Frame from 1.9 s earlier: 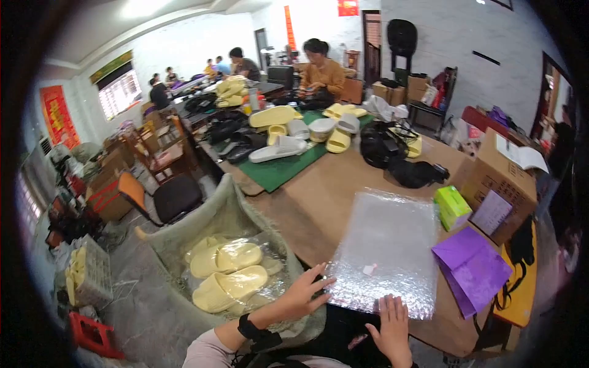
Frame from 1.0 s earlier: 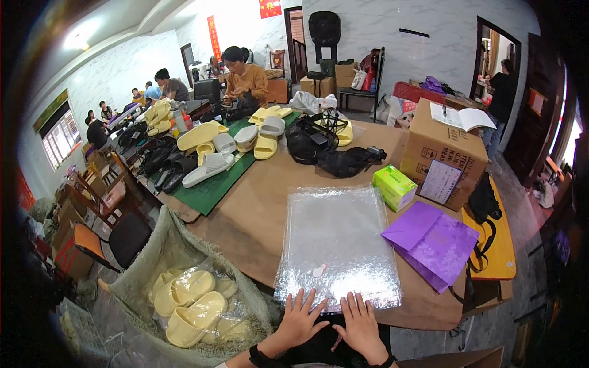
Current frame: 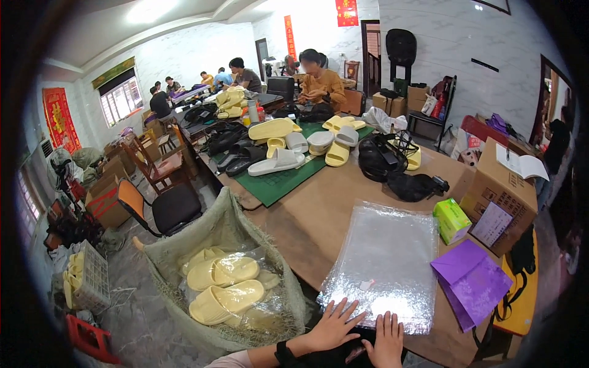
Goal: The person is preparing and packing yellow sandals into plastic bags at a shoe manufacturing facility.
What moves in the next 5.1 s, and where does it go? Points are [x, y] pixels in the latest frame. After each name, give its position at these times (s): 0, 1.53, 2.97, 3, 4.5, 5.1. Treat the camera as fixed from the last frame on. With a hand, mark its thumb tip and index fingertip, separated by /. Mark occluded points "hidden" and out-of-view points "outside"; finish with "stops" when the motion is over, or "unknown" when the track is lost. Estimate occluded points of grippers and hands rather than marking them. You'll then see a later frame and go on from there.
left hand: [359, 334]/[366, 311] [346, 332]/[350, 310] [345, 332]/[350, 309] [345, 332]/[350, 310] [354, 329]/[362, 307] [308, 246]/[307, 230]
right hand: [366, 340]/[382, 317] [354, 339]/[373, 317] [355, 338]/[373, 316] [355, 338]/[373, 316] [375, 339]/[393, 321] [381, 346]/[395, 320]

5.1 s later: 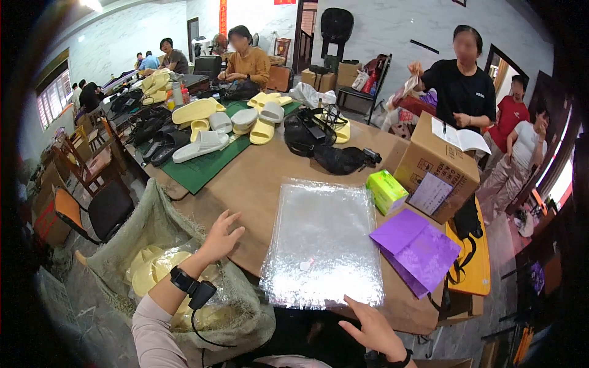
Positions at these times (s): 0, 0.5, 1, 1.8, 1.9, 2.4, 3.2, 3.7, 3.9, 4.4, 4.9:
left hand: [242, 231]/[239, 214] [224, 203]/[218, 190] [221, 201]/[217, 189] [224, 210]/[221, 197] [226, 211]/[223, 196] [225, 190]/[222, 176] [223, 183]/[215, 168] [219, 183]/[211, 170] [216, 183]/[207, 170] [225, 170]/[216, 150] [239, 168]/[232, 150]
right hand: [340, 324]/[347, 296] [348, 321]/[356, 293] [348, 320]/[355, 290] [430, 327]/[489, 271] [426, 317]/[454, 276] [351, 334]/[345, 313] [350, 334]/[344, 318] [348, 324]/[344, 306] [347, 322]/[341, 304] [347, 320]/[342, 302] [347, 316]/[342, 298]

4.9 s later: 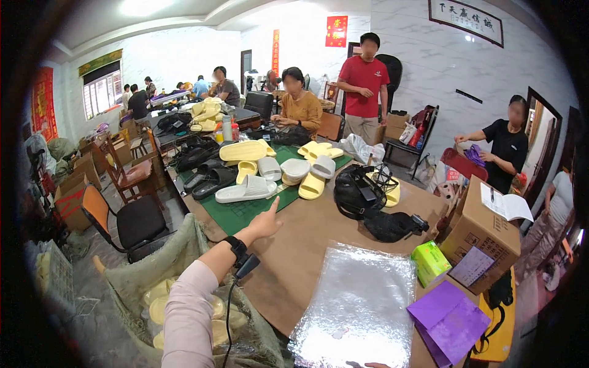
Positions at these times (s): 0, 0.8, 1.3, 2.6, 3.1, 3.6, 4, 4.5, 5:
yellow slide sandal: [243, 151] [243, 151] [243, 151] [284, 219] [301, 228] [224, 173] [331, 289] [395, 342] [374, 297]
yellow slide sandal: hidden hidden hidden [288, 188] [311, 212] [252, 246] [380, 341] outside [422, 350]
left hand: [282, 223]/[278, 203] [259, 211]/[254, 197] [256, 215]/[250, 200] [274, 199]/[273, 198] [286, 221]/[291, 220] [193, 175]/[206, 165] [300, 264]/[322, 249] [373, 337]/[388, 321] [355, 283]/[372, 281]
right hand: outside/[366, 367] outside/[368, 362] outside/[372, 363] outside/[380, 365] outside/[381, 367] outside outside/[362, 367] outside/[425, 364] [443, 353]/[424, 342]

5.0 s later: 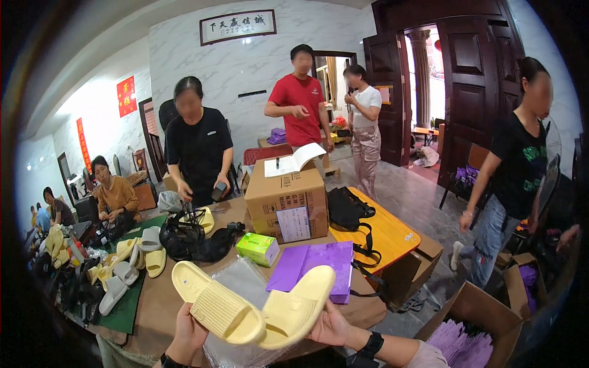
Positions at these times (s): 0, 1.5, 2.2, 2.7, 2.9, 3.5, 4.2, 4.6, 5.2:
yellow slide sandal: [217, 302] [222, 318] [222, 318] [228, 308] [242, 317] [263, 311] stops
yellow slide sandal: [297, 308] [269, 301] [269, 301] [273, 310] [273, 327] [276, 342] [313, 324] stops
left hand: [195, 302]/[207, 293] [205, 316]/[198, 299] [198, 329]/[187, 311] [222, 327]/[220, 317] [226, 330]/[232, 323] [228, 320]/[229, 308] [393, 333]/[390, 317] [438, 311]/[434, 298] [433, 345]/[437, 330]
right hand: [322, 296]/[292, 302] [444, 263]/[499, 237] [271, 322]/[270, 287] [266, 321]/[266, 311] [271, 336]/[275, 329] [278, 326]/[278, 322] [349, 282]/[348, 266] [412, 251]/[416, 242] [417, 264]/[423, 259]

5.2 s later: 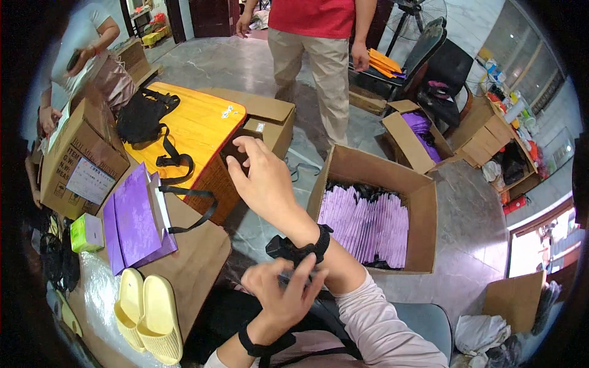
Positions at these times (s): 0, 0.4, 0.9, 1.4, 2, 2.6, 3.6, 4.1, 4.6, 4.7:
left hand: [319, 273]/[311, 257] [316, 263]/[320, 243] [339, 263]/[344, 245] [347, 260]/[350, 243] [349, 272]/[358, 255] [326, 308]/[346, 294] [340, 270]/[345, 259] [212, 309]/[187, 276] [331, 274]/[337, 251] [330, 276]/[335, 254]
right hand: [232, 160]/[240, 146] [269, 146]/[277, 133] [272, 169]/[279, 154] [262, 188]/[260, 168] [259, 175]/[265, 152] outside unknown

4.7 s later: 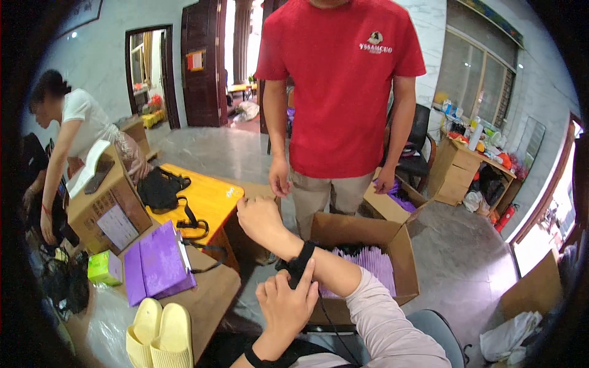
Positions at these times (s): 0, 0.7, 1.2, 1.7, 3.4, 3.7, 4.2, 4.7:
left hand: [313, 285]/[312, 264] [237, 325]/[219, 309] [134, 351]/[116, 335] outside [180, 367]/[163, 359] [259, 306]/[255, 288] [292, 269]/[296, 250] [300, 268]/[301, 246]
right hand: [245, 212]/[248, 205] [174, 281]/[174, 267] [158, 323]/[150, 307] [182, 356]/[168, 342] [168, 325]/[149, 315] [213, 291]/[200, 274] [254, 243]/[252, 232] [260, 230]/[257, 215]

